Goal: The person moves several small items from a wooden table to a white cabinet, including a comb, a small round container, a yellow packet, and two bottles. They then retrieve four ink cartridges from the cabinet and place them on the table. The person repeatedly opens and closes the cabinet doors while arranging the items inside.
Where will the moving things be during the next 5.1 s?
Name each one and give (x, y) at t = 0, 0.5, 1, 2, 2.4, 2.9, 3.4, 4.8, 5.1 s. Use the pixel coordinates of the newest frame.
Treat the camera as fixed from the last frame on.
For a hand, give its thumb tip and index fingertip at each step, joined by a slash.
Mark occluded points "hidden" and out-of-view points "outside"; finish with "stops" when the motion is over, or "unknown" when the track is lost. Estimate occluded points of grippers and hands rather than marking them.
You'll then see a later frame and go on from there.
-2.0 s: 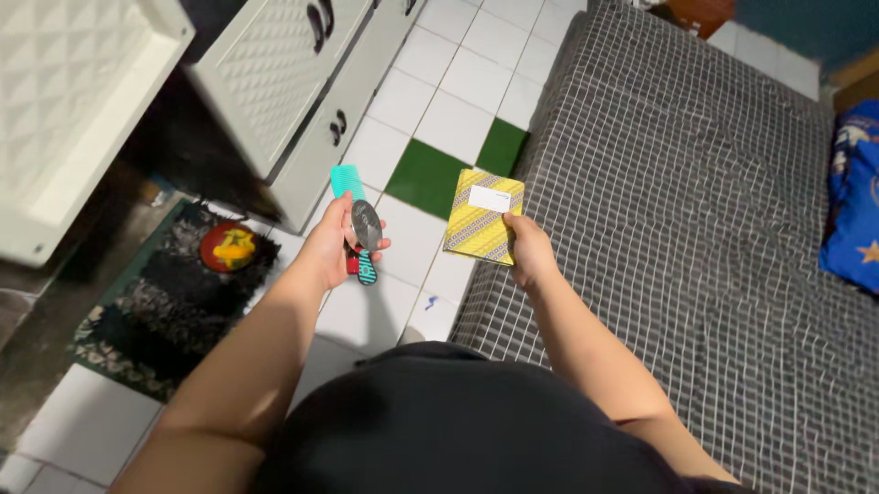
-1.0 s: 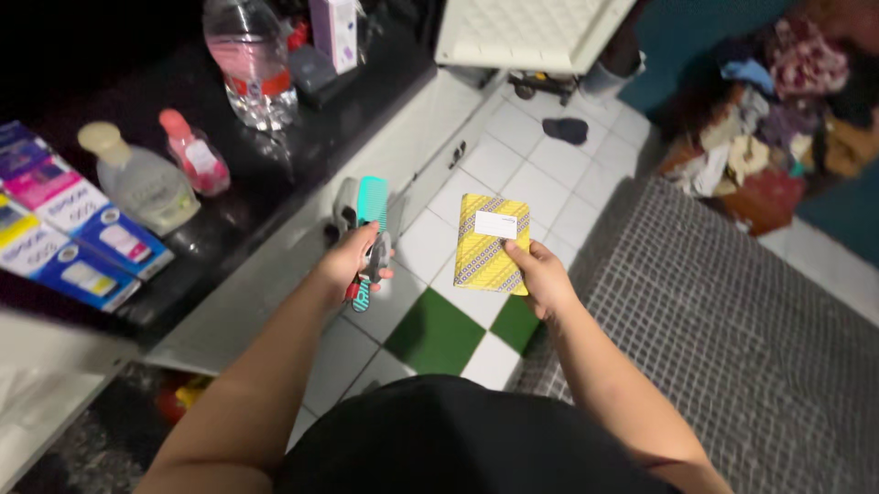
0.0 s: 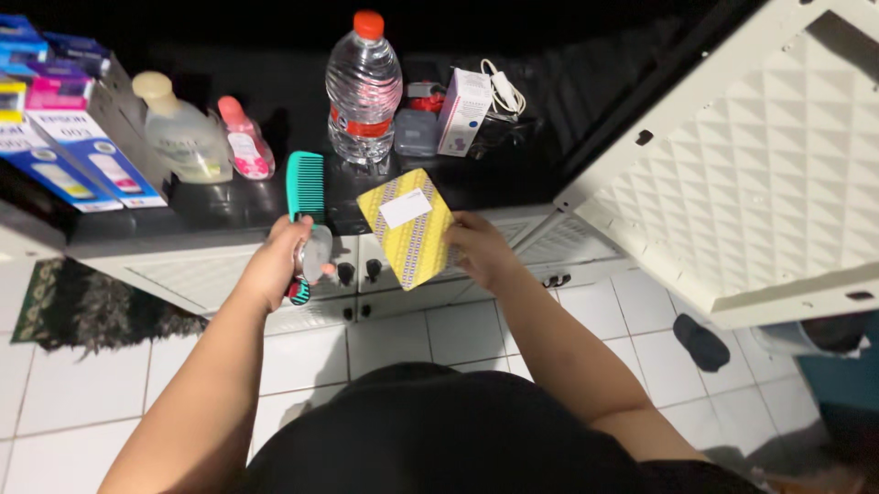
yellow patterned packet: (408, 228) (447, 218) (418, 203) (268, 114) (257, 121) (255, 130) (255, 130) (255, 130) (246, 138)
teal comb: (302, 220) (322, 218) (283, 223) (110, 261) (95, 266) (92, 277) (81, 291) (92, 274) (102, 272)
small round mirrored container: (316, 252) (331, 248) (297, 251) (141, 295) (126, 298) (124, 306) (114, 319) (111, 310) (126, 304)
small pink bottle: (246, 140) (246, 140) (246, 140) (246, 140) (246, 140) (233, 140) (216, 157) (155, 166) (155, 166)
left hand: (303, 220)/(312, 228) (316, 213)/(341, 236) (277, 217)/(302, 233) (96, 260)/(143, 272) (83, 261)/(126, 274) (82, 275)/(123, 285) (68, 288)/(109, 297) (77, 276)/(115, 287) (86, 274)/(139, 283)
right hand: (445, 230)/(437, 220) (485, 224)/(477, 214) (457, 208)/(449, 201) (296, 141)/(292, 117) (274, 149)/(282, 119) (219, 159)/(244, 114) (180, 177)/(208, 143) (169, 193)/(186, 178) (242, 188)/(247, 164)

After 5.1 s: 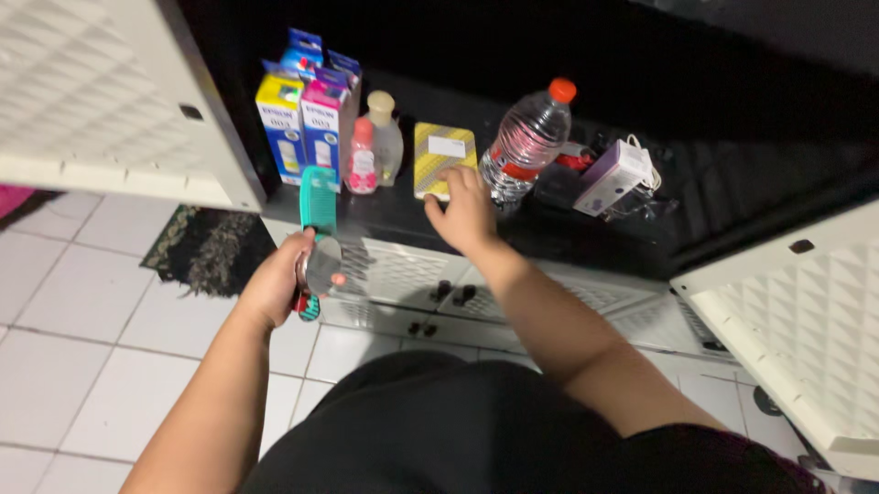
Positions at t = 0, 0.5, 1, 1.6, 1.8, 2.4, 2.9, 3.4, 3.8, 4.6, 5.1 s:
yellow patterned packet: (445, 159) (452, 169) (463, 164) stops
teal comb: (316, 233) (372, 257) (399, 259) (437, 228) (453, 218) (450, 213) (459, 209) (448, 217) (446, 221) (442, 216) (450, 208)
small round mirrored container: (321, 263) (380, 285) (403, 289) (436, 254) (448, 246) (450, 241) (464, 236) (519, 226) (516, 226) (517, 221) (515, 214)
black and red cosmetic pencil: hidden hidden hidden (423, 284) (434, 277) (428, 269) (436, 262) (438, 245) (436, 250) (428, 247) (434, 241)
left hand: (308, 231)/(332, 250) (367, 252)/(387, 268) (393, 258)/(403, 271) (422, 218)/(448, 240) (436, 209)/(462, 234) (435, 209)/(454, 233) (447, 203)/(459, 228) (451, 223)/(446, 225) (449, 232)/(439, 223) (442, 229)/(438, 223) (447, 224)/(448, 217)
right hand: (429, 198)/(441, 180) (448, 229)/(449, 196) (442, 230)/(456, 189) (463, 232)/(470, 211) (450, 252)/(460, 223) (453, 243)/(458, 240) (465, 235)/(463, 237) (527, 224)/(525, 234) (519, 231)/(540, 227) (509, 237)/(514, 226) (453, 245)/(455, 235)

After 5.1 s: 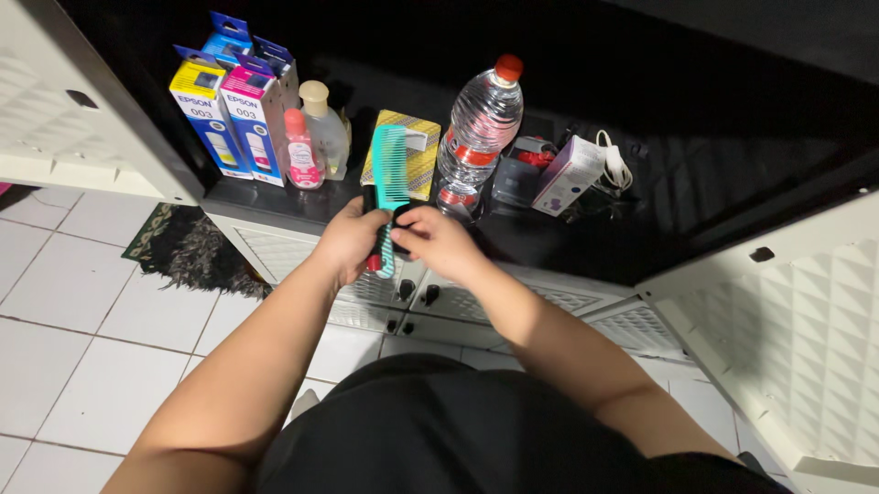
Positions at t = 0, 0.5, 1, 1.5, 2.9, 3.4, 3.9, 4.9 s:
teal comb: (389, 196) (386, 161) (376, 153) stops
black and red cosmetic pencil: (372, 231) (326, 232) (327, 237) (378, 215) (425, 158) (432, 162) stops
white quilted cabinet door: (790, 343) (790, 343) (790, 343) (790, 343) (790, 343) (790, 343) (790, 343) outside
left hand: (388, 213)/(391, 207) (347, 213)/(347, 207) (331, 219)/(339, 212) (363, 204)/(369, 194) (341, 211)/(345, 204) (333, 210)/(339, 206) (342, 202)/(347, 198) (438, 321)/(434, 308)
right hand: (393, 235)/(398, 225) (377, 185)/(382, 187) (374, 172)/(391, 190) (377, 227)/(385, 211) (417, 192)/(435, 163) (461, 231)/(473, 204) (515, 269)/(535, 250) (712, 417)/(774, 428)

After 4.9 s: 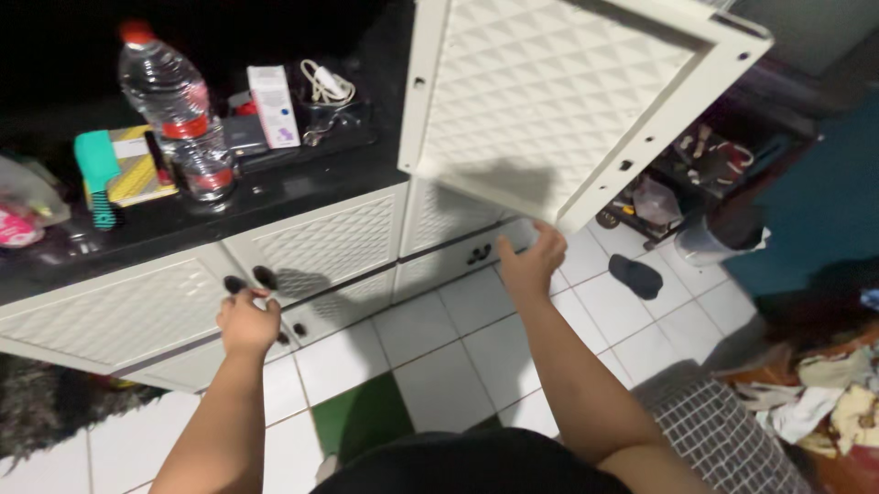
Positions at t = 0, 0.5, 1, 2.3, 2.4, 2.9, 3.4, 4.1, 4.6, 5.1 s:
white quilted cabinet door: (556, 96) (512, 86) (352, 175) (332, 91) (335, 96) (337, 88) (312, 94) (299, 110) (313, 112) (332, 117)
left hand: (273, 302)/(265, 294) (375, 278)/(371, 276) (354, 266)/(358, 258) (177, 170)/(146, 136) (180, 171)/(150, 138) (174, 165)/(143, 131) (166, 168)/(132, 132) (155, 176)/(119, 136) (142, 176)/(117, 151) (84, 246)/(49, 236)
right hand: (502, 240)/(538, 222) (547, 194)/(591, 175) (437, 311)/(437, 258) (195, 151)/(210, 150) (194, 156)/(210, 154) (63, 31)/outside (32, 33)/outside (32, 60)/outside (20, 69)/outside outside

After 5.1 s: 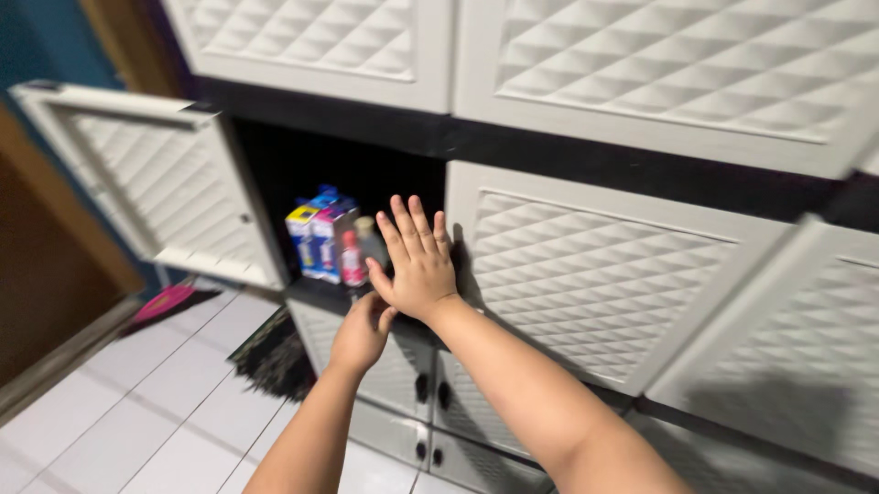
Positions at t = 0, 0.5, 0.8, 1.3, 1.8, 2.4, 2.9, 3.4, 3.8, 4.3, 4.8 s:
white quilted cabinet door: (158, 189) (158, 189) (158, 189) (158, 189) (34, 187) (48, 233) (210, 262) (317, 228) (348, 227) (378, 218) (369, 212)
left hand: (394, 310)/(384, 295) (291, 306)/(282, 303) (236, 320)/(231, 319) (176, 334)/(175, 332) (133, 316)/(86, 317) (177, 385)/(144, 381) (311, 384)/(278, 386) (400, 407)/(385, 370) (408, 370)/(403, 320) (449, 333)/(455, 276) (453, 316)/(463, 260)
right hand: (371, 261)/(381, 213) (296, 298)/(290, 274) (251, 317)/(247, 295) (229, 322)/(222, 284) (229, 341)/(216, 310) (289, 386)/(295, 348) (324, 395)/(345, 340) (393, 326)/(426, 301) (464, 321)/(493, 303) (483, 296)/(501, 281) (477, 277)/(493, 282)

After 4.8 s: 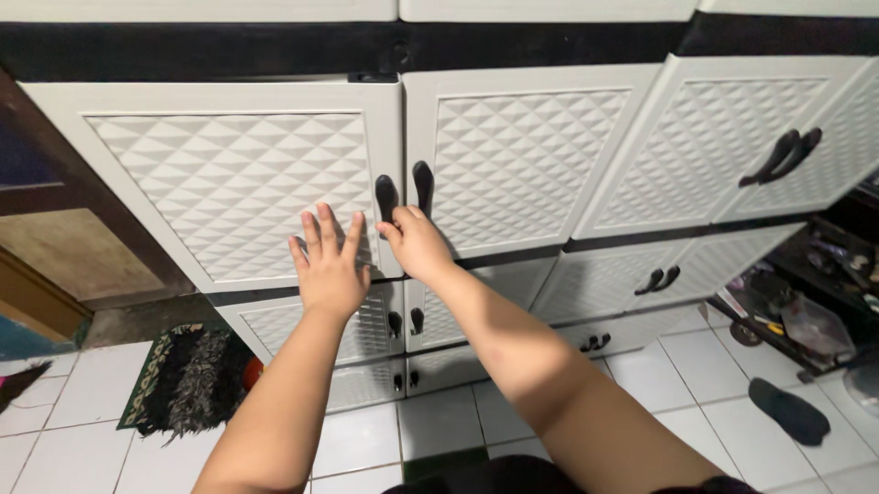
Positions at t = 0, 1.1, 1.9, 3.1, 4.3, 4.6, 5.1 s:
white quilted cabinet door: (240, 189) (234, 197) (221, 192) (273, 171) stops
left hand: (366, 271)/(359, 212) (346, 239)/(353, 191) (331, 223)/(345, 179) (325, 315)/(288, 289) (410, 187)/(398, 189) (406, 191)/(395, 190) (405, 201)/(395, 201)
right hand: (380, 226)/(395, 225) (357, 213)/(371, 158) (349, 201)/(362, 148) (432, 305)/(444, 270) (435, 178)/(434, 191) stops

